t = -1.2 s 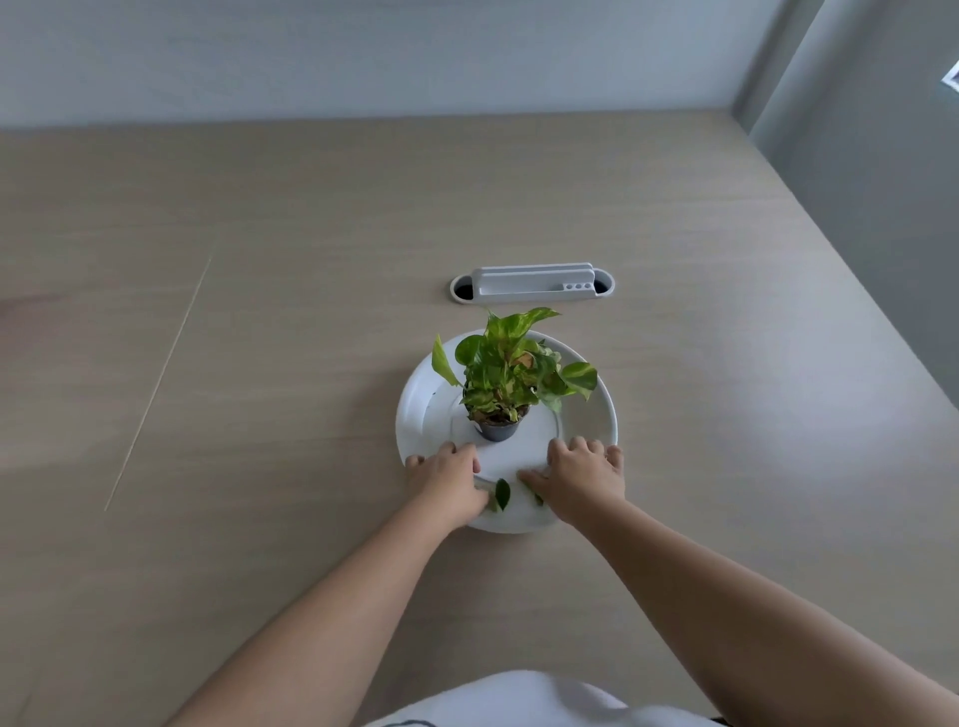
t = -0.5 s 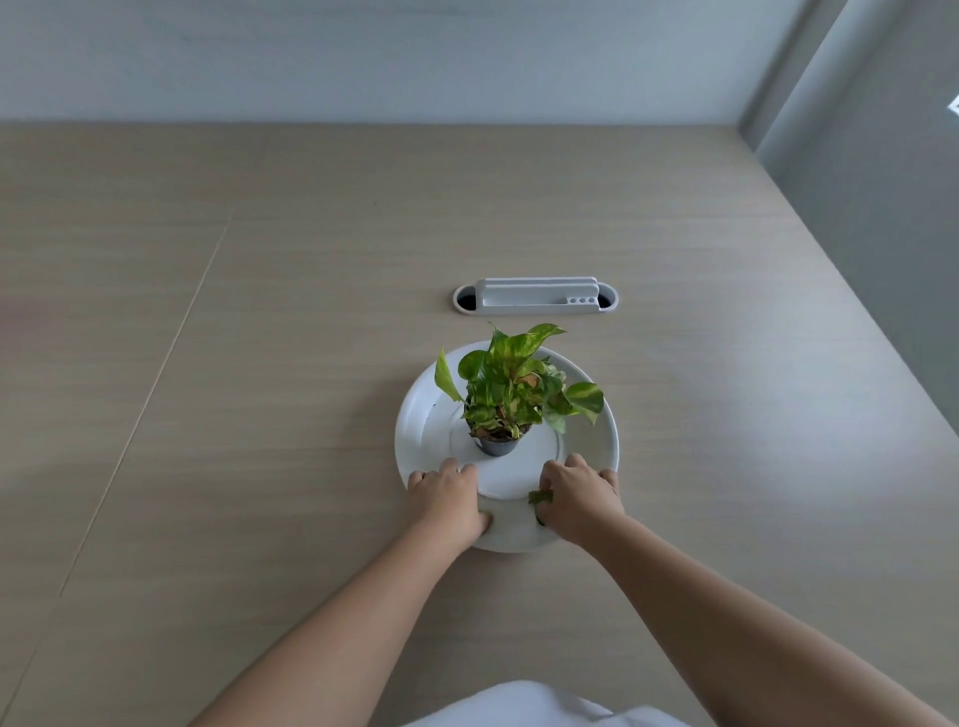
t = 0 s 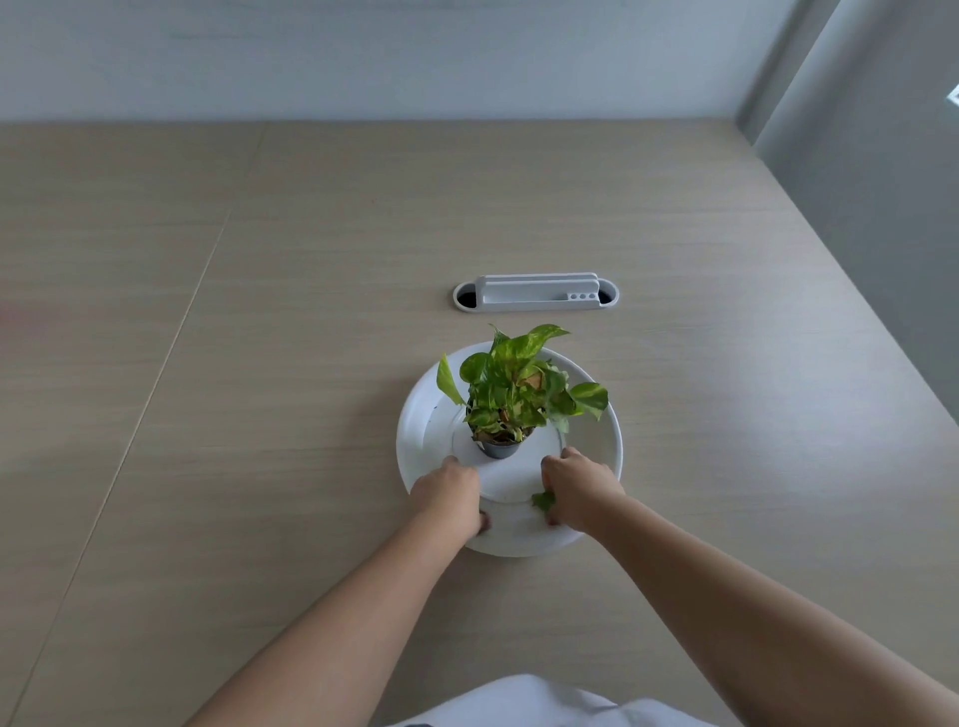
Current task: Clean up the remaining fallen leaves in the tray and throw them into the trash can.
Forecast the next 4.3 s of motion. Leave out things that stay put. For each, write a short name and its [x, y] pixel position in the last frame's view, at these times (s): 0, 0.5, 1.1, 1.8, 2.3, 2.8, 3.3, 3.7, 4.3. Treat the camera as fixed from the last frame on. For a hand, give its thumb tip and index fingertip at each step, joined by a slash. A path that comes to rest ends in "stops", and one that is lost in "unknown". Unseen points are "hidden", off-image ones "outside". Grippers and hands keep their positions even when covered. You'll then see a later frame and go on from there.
bunch of loose green leaves: [544, 501] [545, 508] [544, 501] [538, 498] [622, 494] [884, 646] outside outside outside
small green leaf piece: hidden hidden hidden hidden [578, 526] [815, 628] outside outside outside
left hand: [485, 514]/[460, 488] [449, 498]/[457, 492] [462, 492]/[471, 487] [460, 505]/[469, 498] [580, 540]/[571, 527] [807, 642]/[798, 609] outside outside outside
right hand: [553, 511]/[553, 481] [566, 508]/[560, 501] [566, 487]/[556, 484] [553, 494]/[544, 497] [622, 501]/[632, 497] [853, 638]/[872, 641] outside outside outside

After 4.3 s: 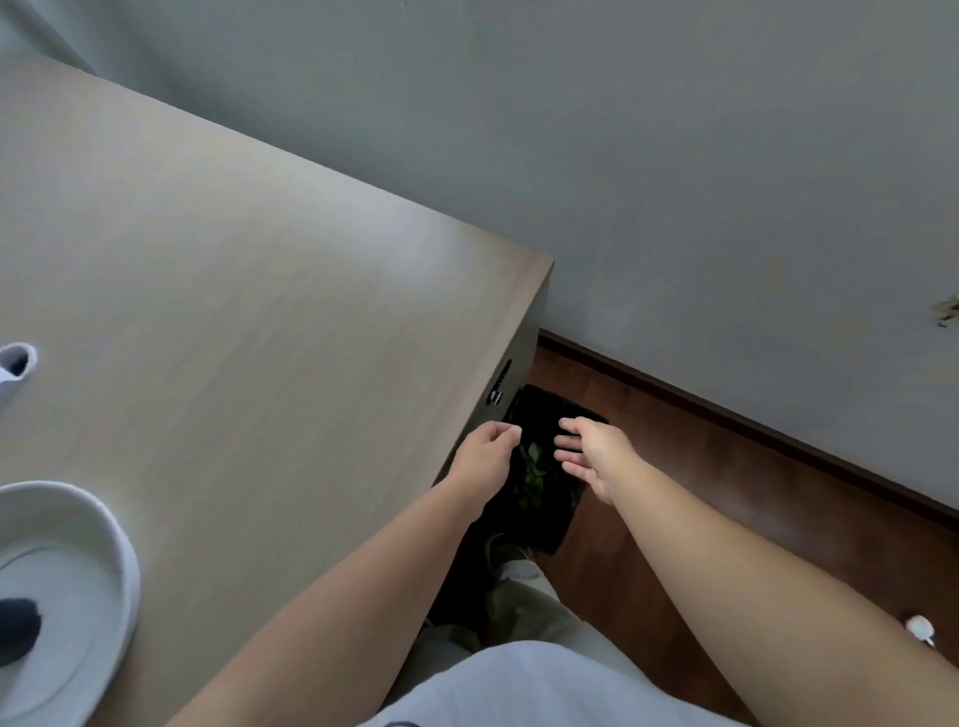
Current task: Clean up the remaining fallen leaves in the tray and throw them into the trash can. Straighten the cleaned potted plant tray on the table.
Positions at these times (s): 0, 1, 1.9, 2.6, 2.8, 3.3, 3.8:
white round plant tray: [45, 600] [45, 600] [28, 609] [3, 551] outside outside outside
small potted green plant: [15, 630] [15, 630] outside outside outside outside outside
left hand: [518, 428]/[524, 433] [90, 684]/[106, 677] outside outside outside outside outside
right hand: [566, 426]/[560, 426] [165, 545]/[163, 552] [108, 588]/[104, 586] [89, 497]/[94, 493] [75, 494]/[84, 493] [76, 520]/[45, 506] [65, 510]/[62, 500]

